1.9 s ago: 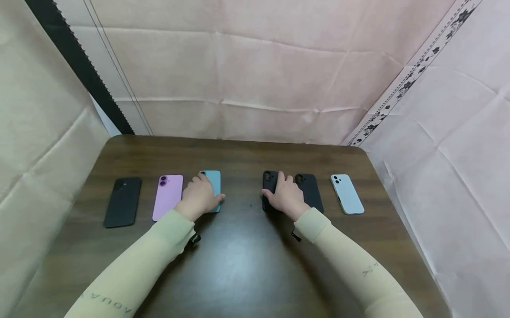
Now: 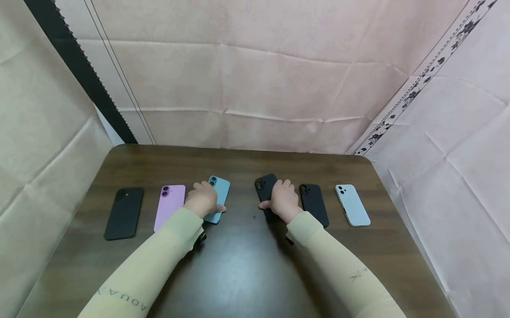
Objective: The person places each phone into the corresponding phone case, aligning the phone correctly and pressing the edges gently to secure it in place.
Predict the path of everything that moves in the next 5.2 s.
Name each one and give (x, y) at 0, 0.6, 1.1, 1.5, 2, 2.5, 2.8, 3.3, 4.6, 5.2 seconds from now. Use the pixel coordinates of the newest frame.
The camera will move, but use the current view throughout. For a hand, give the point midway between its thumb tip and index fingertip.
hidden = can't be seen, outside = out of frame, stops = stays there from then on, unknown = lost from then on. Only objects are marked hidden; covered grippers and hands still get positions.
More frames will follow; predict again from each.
light blue phone: (216, 199) (219, 198) (218, 200) (217, 202) (220, 194) (229, 194) (233, 193) (237, 193) (241, 194) (243, 195)
black phone case: (270, 196) (276, 195) (277, 197) (278, 200) (273, 194) (264, 191) (259, 193) (258, 192) (252, 193) (248, 194)
left hand: (212, 200) (215, 198) (213, 192) (212, 197) (214, 193) (222, 192) (225, 192) (230, 191) stops
right hand: (267, 196) (274, 194) (281, 188) (281, 192) (277, 187) (268, 185) (264, 186) (262, 186) (257, 186) (256, 185)

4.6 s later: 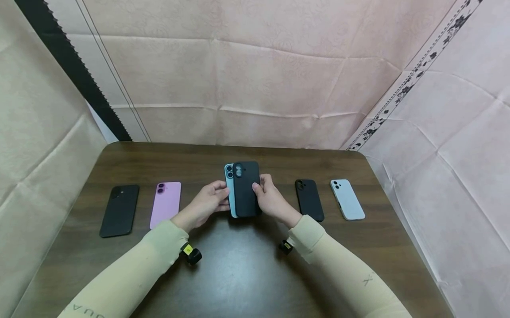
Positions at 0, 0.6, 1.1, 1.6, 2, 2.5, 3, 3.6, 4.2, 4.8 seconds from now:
black phone case: (247, 189) (244, 190) (242, 192) (240, 194) (240, 194) (239, 194) (239, 194) (241, 197) stops

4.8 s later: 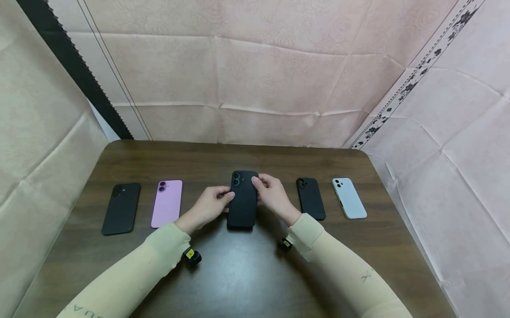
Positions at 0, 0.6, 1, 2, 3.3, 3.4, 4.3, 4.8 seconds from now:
black phone case: (243, 199) (241, 197) (239, 200) (238, 201) (238, 192) (238, 192) (236, 186) (238, 185)
left hand: (232, 192) (230, 179) (229, 178) (227, 180) (232, 186) (232, 186) (229, 180) (230, 181)

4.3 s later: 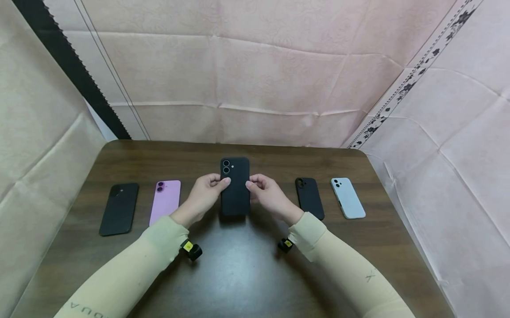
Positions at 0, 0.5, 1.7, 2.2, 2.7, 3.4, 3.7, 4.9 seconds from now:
black phone case: (235, 186) (236, 185) (240, 177) (241, 174) (235, 168) (236, 169) (239, 172) (236, 177)
left hand: (228, 180) (229, 182) (230, 191) (232, 193) (229, 188) (228, 189) (230, 193) (226, 181)

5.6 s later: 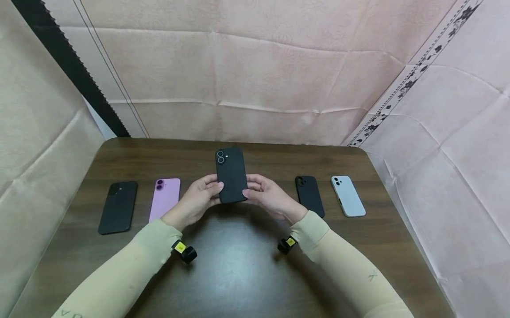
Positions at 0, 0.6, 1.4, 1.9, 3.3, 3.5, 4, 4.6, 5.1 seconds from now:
black phone case: (232, 175) (236, 181) (234, 188) (236, 193) (237, 195) (235, 190) (242, 181) (242, 182) (233, 175)
left hand: (221, 180) (225, 185) (224, 183) (226, 188) (227, 188) (225, 185) (232, 197) (232, 204) (226, 198)
right hand: (240, 186) (243, 179) (242, 185) (245, 169) (248, 173) (246, 177) (254, 171) (252, 173) (243, 193)

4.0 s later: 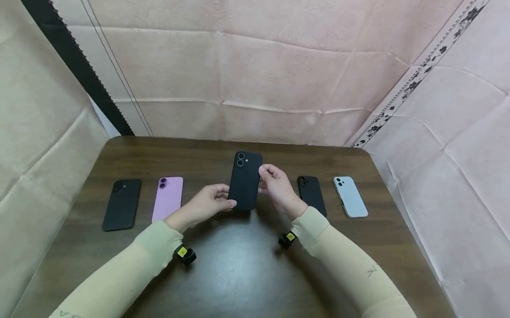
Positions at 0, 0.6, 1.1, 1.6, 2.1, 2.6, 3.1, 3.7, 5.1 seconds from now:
black phone case: (245, 180) (245, 182) (235, 175) (232, 187) (233, 196) (233, 200) (231, 205) (232, 201) (234, 198)
left hand: (234, 197) (234, 203) (229, 197) (219, 185) (220, 194) (220, 198) (220, 202) (221, 195) (226, 192)
right hand: (256, 170) (254, 172) (245, 192) (243, 200) (244, 193) (243, 196) (241, 201) (240, 199) (238, 195)

